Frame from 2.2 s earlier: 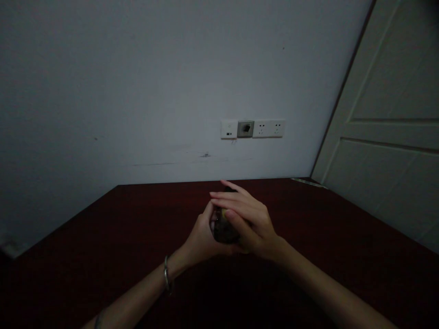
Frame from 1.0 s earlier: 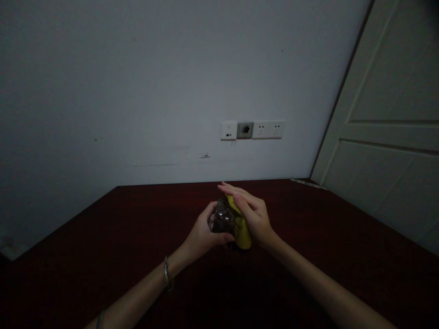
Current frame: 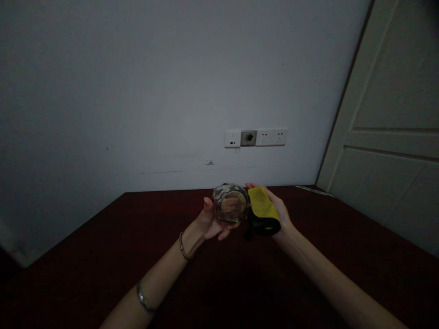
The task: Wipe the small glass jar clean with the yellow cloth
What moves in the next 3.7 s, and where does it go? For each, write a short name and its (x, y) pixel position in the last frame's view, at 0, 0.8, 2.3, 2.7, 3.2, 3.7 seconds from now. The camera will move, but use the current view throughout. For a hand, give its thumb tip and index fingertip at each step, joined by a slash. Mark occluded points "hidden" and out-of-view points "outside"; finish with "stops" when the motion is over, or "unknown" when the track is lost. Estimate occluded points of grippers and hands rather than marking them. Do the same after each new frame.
small glass jar: (230, 204) (236, 217) (234, 212) (233, 210) (232, 208) (226, 197)
yellow cloth with black trim: (262, 209) (258, 223) (247, 206) (248, 207) (254, 211) (258, 214)
left hand: (207, 198)/(246, 206) (220, 204)/(245, 223) (222, 204)/(238, 215) (220, 199)/(239, 219) (216, 192)/(242, 216) (209, 182)/(241, 204)
right hand: (260, 185)/(250, 185) (248, 197)/(235, 188) (247, 208)/(234, 197) (246, 204)/(234, 194) (249, 203)/(239, 188) (253, 203)/(246, 189)

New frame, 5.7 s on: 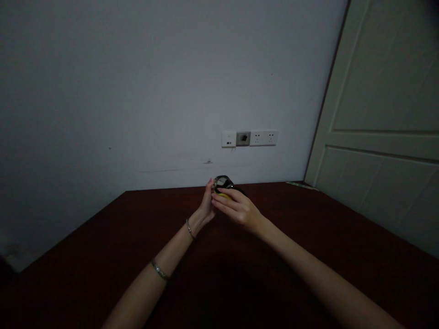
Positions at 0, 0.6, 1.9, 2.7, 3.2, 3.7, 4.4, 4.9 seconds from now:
yellow cloth with black trim: (230, 195) (234, 193) (237, 199) (227, 188) (240, 196) (246, 198) (233, 192) (229, 189)
right hand: (222, 208)/(212, 203) (225, 185)/(216, 180) (234, 202)/(228, 194) (222, 206)/(211, 199) (232, 183)/(226, 179) (239, 181)/(235, 177) (232, 209)/(224, 203) (227, 210)/(218, 204)

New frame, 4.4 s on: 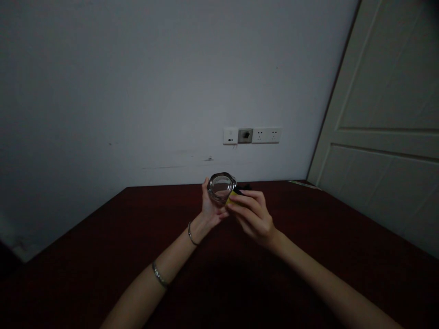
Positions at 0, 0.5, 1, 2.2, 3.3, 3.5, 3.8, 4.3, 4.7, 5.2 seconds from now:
small glass jar: (222, 188) (229, 186) (227, 190) (221, 188) (231, 187) (229, 190) (230, 201) (230, 201) (222, 195) (224, 186)
yellow cloth with black trim: (237, 195) (232, 191) (235, 191) (242, 201) (231, 191) (233, 189) (238, 184) (239, 193) (238, 197) (242, 188)
left hand: (206, 179)/(229, 194) (216, 181)/(232, 188) (224, 184)/(230, 196) (203, 178)/(231, 192) (218, 181)/(234, 188) (221, 185)/(234, 195) (223, 192)/(234, 205) (221, 194)/(234, 207) (209, 185)/(230, 199) (208, 177)/(228, 189)
right hand: (235, 212)/(228, 206) (230, 213)/(220, 207) (231, 203)/(223, 195) (240, 196)/(232, 191) (230, 210)/(220, 205) (230, 207)/(223, 201) (235, 195)/(229, 191) (237, 201)/(231, 189) (237, 201)/(231, 189) (229, 210)/(219, 201)

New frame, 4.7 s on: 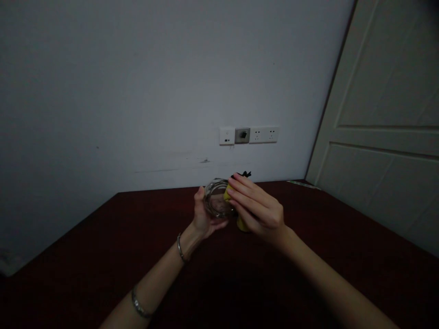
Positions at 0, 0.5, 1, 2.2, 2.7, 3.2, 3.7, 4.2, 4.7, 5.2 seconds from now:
small glass jar: (217, 198) (219, 187) (222, 204) hidden (224, 197) (223, 197) (224, 192) (223, 194) (225, 203) (228, 202)
yellow cloth with black trim: (237, 201) (244, 187) (241, 179) (245, 184) (238, 189) (240, 189) (241, 199) (238, 198) (242, 191) (240, 191)
left hand: (201, 187)/(227, 203) (200, 177)/(224, 191) (214, 190)/(226, 205) unknown
right hand: (236, 206)/(227, 192) (226, 218)/(212, 207) (226, 205)/(213, 193) (231, 213)/(215, 202) (232, 211)/(218, 199) (234, 211)/(220, 198) (229, 224)/(213, 213) (235, 219)/(221, 207) (238, 217)/(222, 206) (237, 212)/(222, 199)

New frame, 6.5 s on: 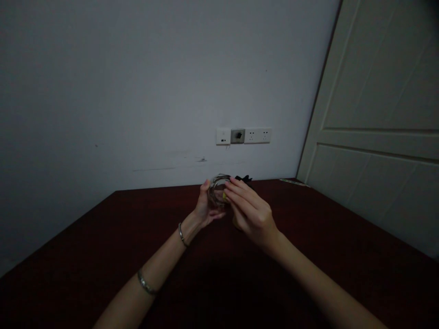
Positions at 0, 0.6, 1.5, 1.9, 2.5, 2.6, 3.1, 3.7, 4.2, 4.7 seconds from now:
small glass jar: (219, 191) (220, 190) (216, 188) (222, 194) (228, 207) (228, 208) (226, 213) (225, 210) (222, 213) (232, 212)
yellow cloth with black trim: (235, 189) (242, 194) (229, 220) (228, 229) (228, 246) stops
left hand: (208, 179)/(224, 197) (205, 179)/(227, 195) (203, 175)/(223, 195) (214, 185)/(224, 202) (233, 218)/(229, 210) (233, 222)/(228, 210) (229, 234)/(224, 211) (228, 232)/(221, 190) (224, 233)/(217, 198) (236, 232)/(227, 197)
right hand: (232, 206)/(220, 196) (232, 216)/(218, 206) (219, 237)/(210, 233) unknown

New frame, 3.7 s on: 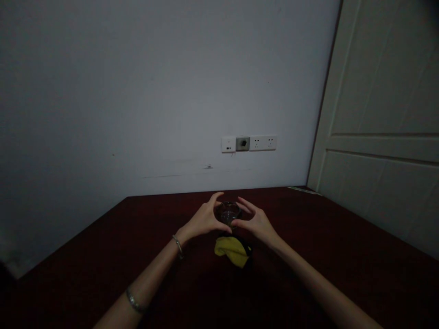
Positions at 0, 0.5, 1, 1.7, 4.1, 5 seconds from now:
small glass jar: (229, 213) (227, 216) (237, 216) (292, 222) (293, 230) (293, 230)
left hand: (232, 235)/(226, 194) (229, 237)/(223, 202) (241, 237)/(233, 202) (302, 241)/(283, 211) unknown
right hand: (232, 223)/(237, 196) (230, 230)/(236, 201) (242, 229)/(244, 201) (301, 233)/(293, 208) (244, 212)/(239, 199) (236, 222)/(233, 214)

